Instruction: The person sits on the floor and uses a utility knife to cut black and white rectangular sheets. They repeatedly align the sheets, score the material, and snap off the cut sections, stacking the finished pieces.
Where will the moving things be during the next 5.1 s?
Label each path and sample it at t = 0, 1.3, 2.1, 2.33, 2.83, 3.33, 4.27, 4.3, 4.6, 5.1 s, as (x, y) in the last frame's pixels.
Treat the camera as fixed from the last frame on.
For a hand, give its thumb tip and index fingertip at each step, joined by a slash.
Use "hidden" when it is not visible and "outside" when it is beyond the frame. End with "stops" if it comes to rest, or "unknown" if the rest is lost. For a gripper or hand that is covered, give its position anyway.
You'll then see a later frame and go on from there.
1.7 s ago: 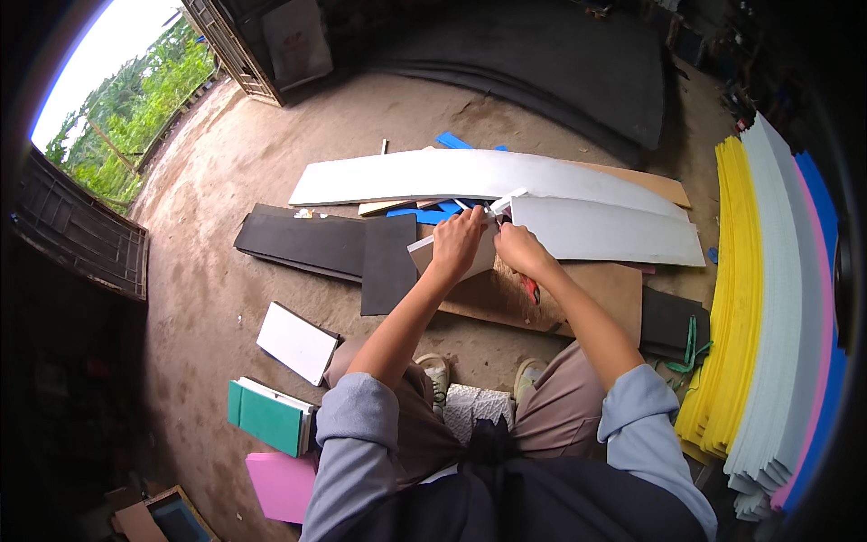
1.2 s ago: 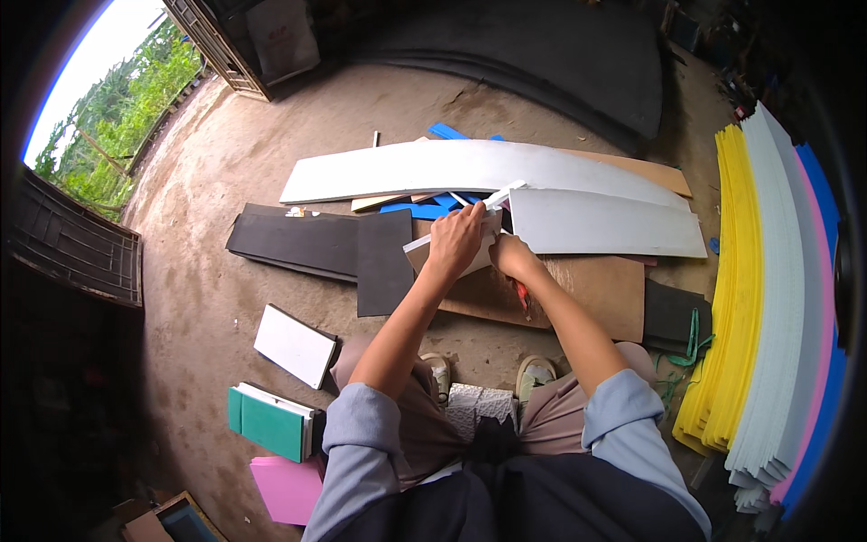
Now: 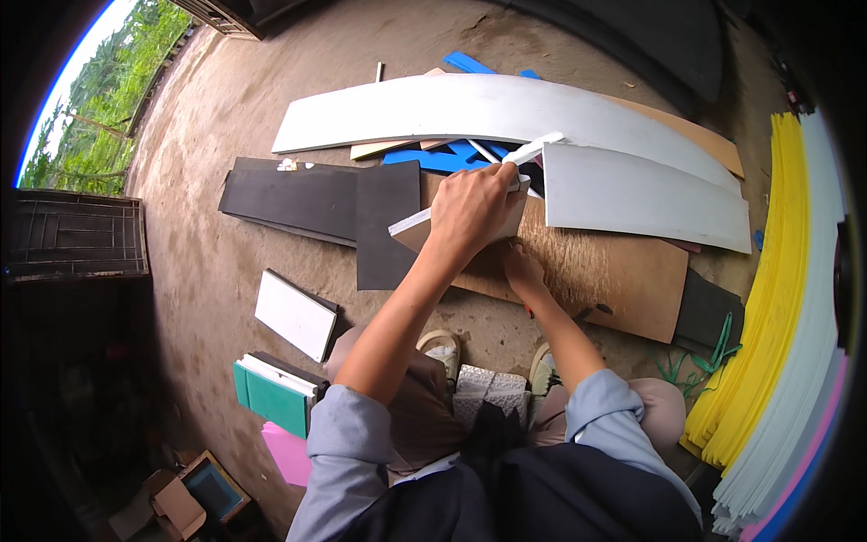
red utility knife: (527, 306) (610, 204) (503, 243) (503, 243) (503, 243) (503, 243) (593, 268) (609, 271) (649, 303) (690, 266)
white rectangular foam sheet: (454, 226) (418, 211) (331, 220) (306, 279) (290, 311) stops
thin white foam strip: hidden (530, 103) (488, 172) stops
white foam panel: (645, 196) (645, 196) (645, 196) (645, 196) (645, 196) (645, 196) (645, 196) (645, 196) (650, 200) (603, 222)
left hand: (518, 194)/(503, 181) (304, 182)/(308, 173) (315, 290)/(307, 290) (328, 331)/(327, 334) (335, 342)/(320, 344) (360, 257)/(340, 241) (510, 220)/(512, 208) (529, 220)/(530, 205) (584, 209)/(556, 179) (479, 234)/(466, 213)
right hand: (515, 253)/(519, 252) (580, 171)/(597, 167) (420, 236)/(431, 214) (371, 287)/(361, 264) (349, 303)/(334, 292) (529, 167)/(525, 156) (586, 282)/(596, 265) (605, 281)/(614, 268) (654, 303)/(656, 294) (686, 267)/(685, 252)

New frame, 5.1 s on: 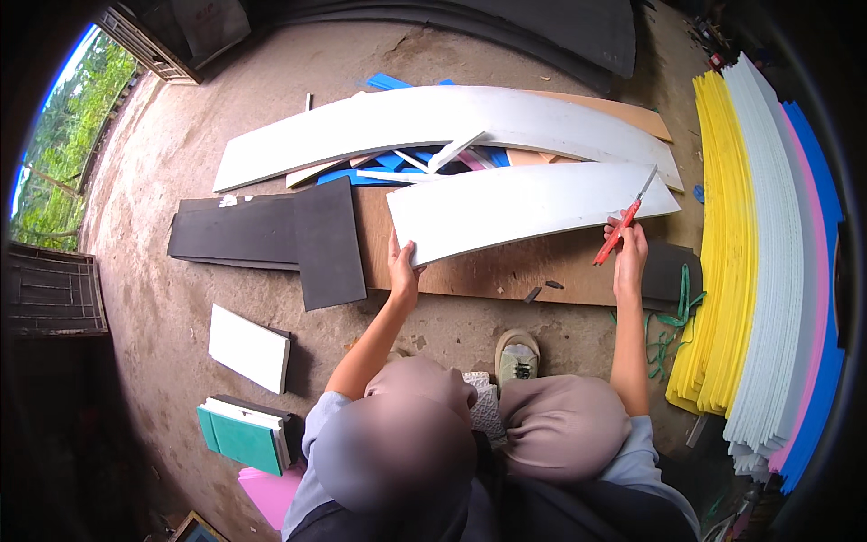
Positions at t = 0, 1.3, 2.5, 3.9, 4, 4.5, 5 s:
red utility knife: (623, 221) (514, 207) (517, 222) stops
white foam panel: (531, 209) (494, 221) (486, 212) stops
black rectangular foam sheet: (331, 244) (394, 243) stops
left hand: (411, 241)/(397, 225) (321, 248)/(315, 241) (346, 282)/(339, 266) (345, 284)/(333, 244) (345, 285)/(332, 242) (349, 284)/(338, 239) (357, 291)/(340, 263)
right hand: (621, 225)/(617, 213) (524, 228)/(530, 209) (475, 248)/(478, 227) stops

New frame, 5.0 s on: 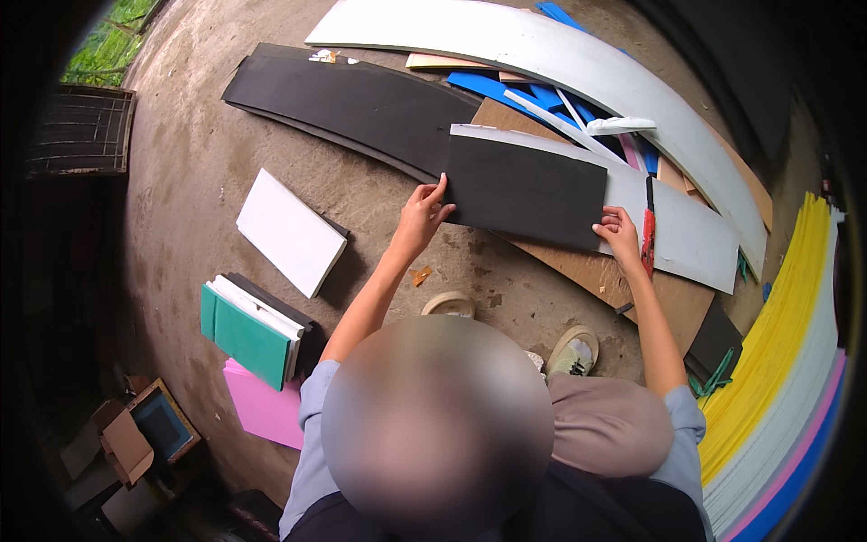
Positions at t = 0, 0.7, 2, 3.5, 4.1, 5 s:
red utility knife: (649, 230) (649, 230) (609, 190) (597, 315) (607, 188) (591, 305)
left hand: (457, 214)/(452, 175) (449, 227)/(445, 172) (570, 248)/(587, 193) (565, 241)/(584, 183) unknown
right hand: (596, 228)/(604, 210) (584, 225)/(595, 209) (599, 198)/(606, 201) (594, 275)/(598, 276) (597, 193)/(604, 193) (585, 282)/(588, 279)

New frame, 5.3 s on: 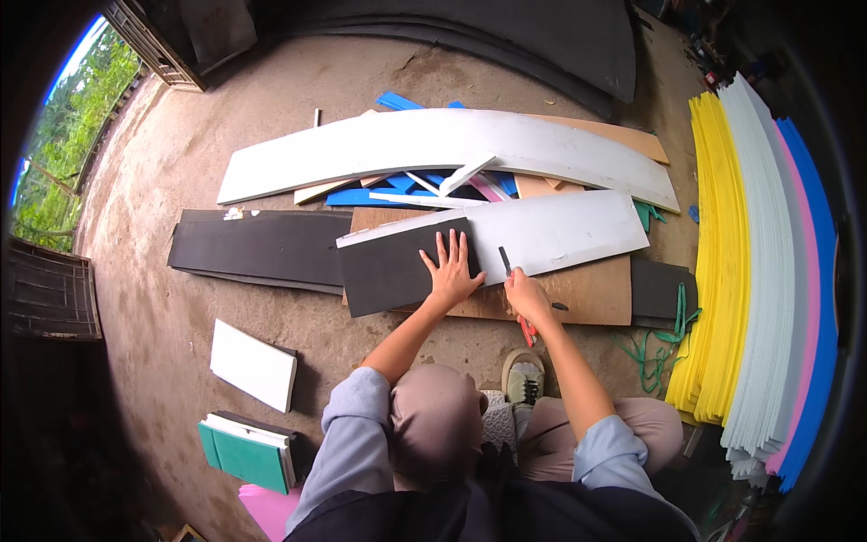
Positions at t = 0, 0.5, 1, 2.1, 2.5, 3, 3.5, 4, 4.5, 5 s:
red utility knife: (519, 301) (492, 246) (486, 235) (537, 242) (539, 232) (530, 271) (528, 274) (522, 271) (555, 272) (583, 274)
white foam panel: (504, 238) (497, 246) (495, 250) (530, 260) (514, 260) (513, 262) (513, 264) (514, 265) (504, 266) (433, 271)
black rectangular foam sheet: (408, 266) (327, 223) (309, 215) stops
left hand: (484, 280)/(470, 235) (374, 254)/(391, 228) (457, 242)/(447, 204) (495, 259)/(492, 247) (499, 243)/(489, 235) (505, 250)/(495, 241) (506, 254)/(499, 245) (501, 260)/(502, 250) (498, 256)/(499, 247) (496, 237)/(489, 222)
right hand: (508, 282)/(513, 285) (486, 237)/(492, 237) (483, 239)/(489, 238) (528, 244)/(535, 234) (528, 231)/(532, 227) (524, 270)/(530, 268) (521, 280)/(530, 274) (520, 278)/(524, 277) (501, 300)/(506, 289) (565, 248)/(568, 253)

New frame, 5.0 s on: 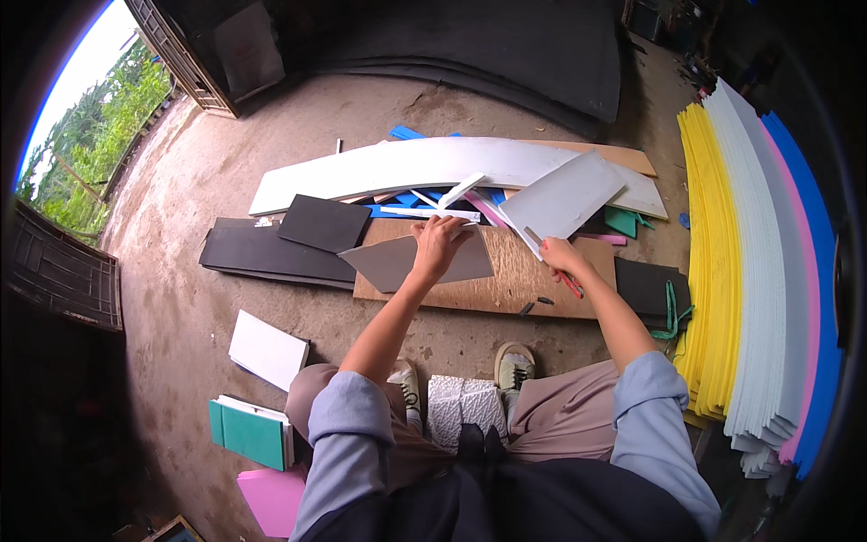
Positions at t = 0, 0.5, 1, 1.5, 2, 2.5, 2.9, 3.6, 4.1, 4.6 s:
red utility knife: (553, 267) (484, 209) (518, 201) (536, 256) (463, 253) (485, 250) (478, 258) stops
white foam panel: (417, 259) (441, 249) (430, 144) (410, 235) (419, 258) (447, 226) stops
black rectangular foam sheet: (325, 224) (325, 224) (325, 224) (325, 224) (325, 224) (335, 219) (381, 253) (428, 253) (421, 251) (421, 250)
left hand: (470, 234)/(464, 223) (432, 197)/(426, 187) (387, 199)/(375, 208) (383, 236)/(359, 223) (352, 255)/(330, 270) (341, 245)/(333, 251) (331, 217)/(331, 227) (383, 278)/(381, 270) (405, 283)/(395, 264) (399, 276)/(393, 255)
right hand: (537, 247)/(541, 253) (463, 210)/(481, 192) (506, 157)/(511, 166) (512, 240)/(514, 243) (458, 260)/(467, 248) (481, 260)/(491, 247) (457, 221)/(468, 202) (451, 253)/(464, 246) (451, 259)/(464, 246) (449, 261)/(462, 248)

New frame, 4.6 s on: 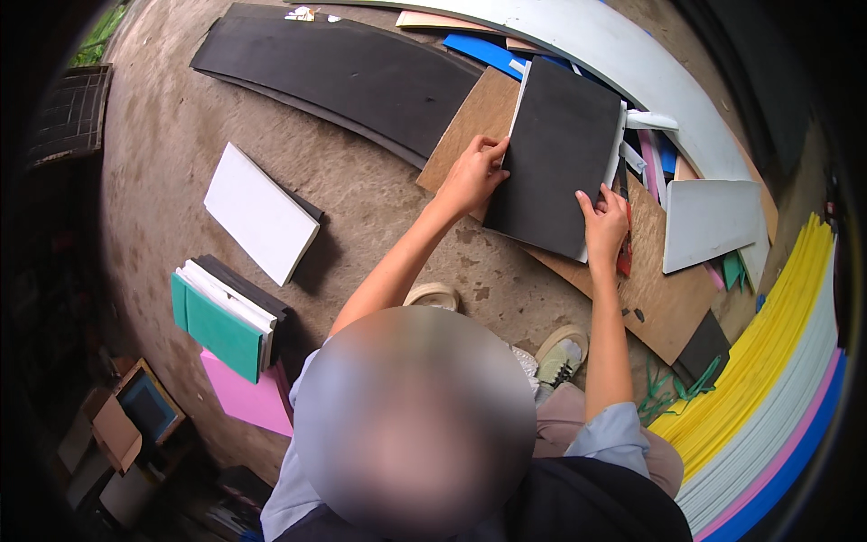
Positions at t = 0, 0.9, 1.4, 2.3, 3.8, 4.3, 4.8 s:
red utility knife: (627, 230) (627, 230) (627, 230) (627, 230) (627, 230) (627, 230) (625, 205)
white foam panel: (612, 163) (612, 163) (612, 163) (612, 163) (623, 167) (621, 180) (622, 189)
left hand: (505, 173)/(511, 138) (509, 193)/(519, 153) (507, 187)/(516, 145) (502, 187)/(515, 141) (534, 225)/(558, 152) (536, 247)/(555, 183) (540, 218)/(569, 146)
right hand: (580, 192)/(603, 184) (589, 201)/(609, 182) (588, 200)/(608, 180) (587, 202)/(607, 181) (572, 199)/(599, 180) (594, 197)/(609, 185) (609, 213)/(623, 203)

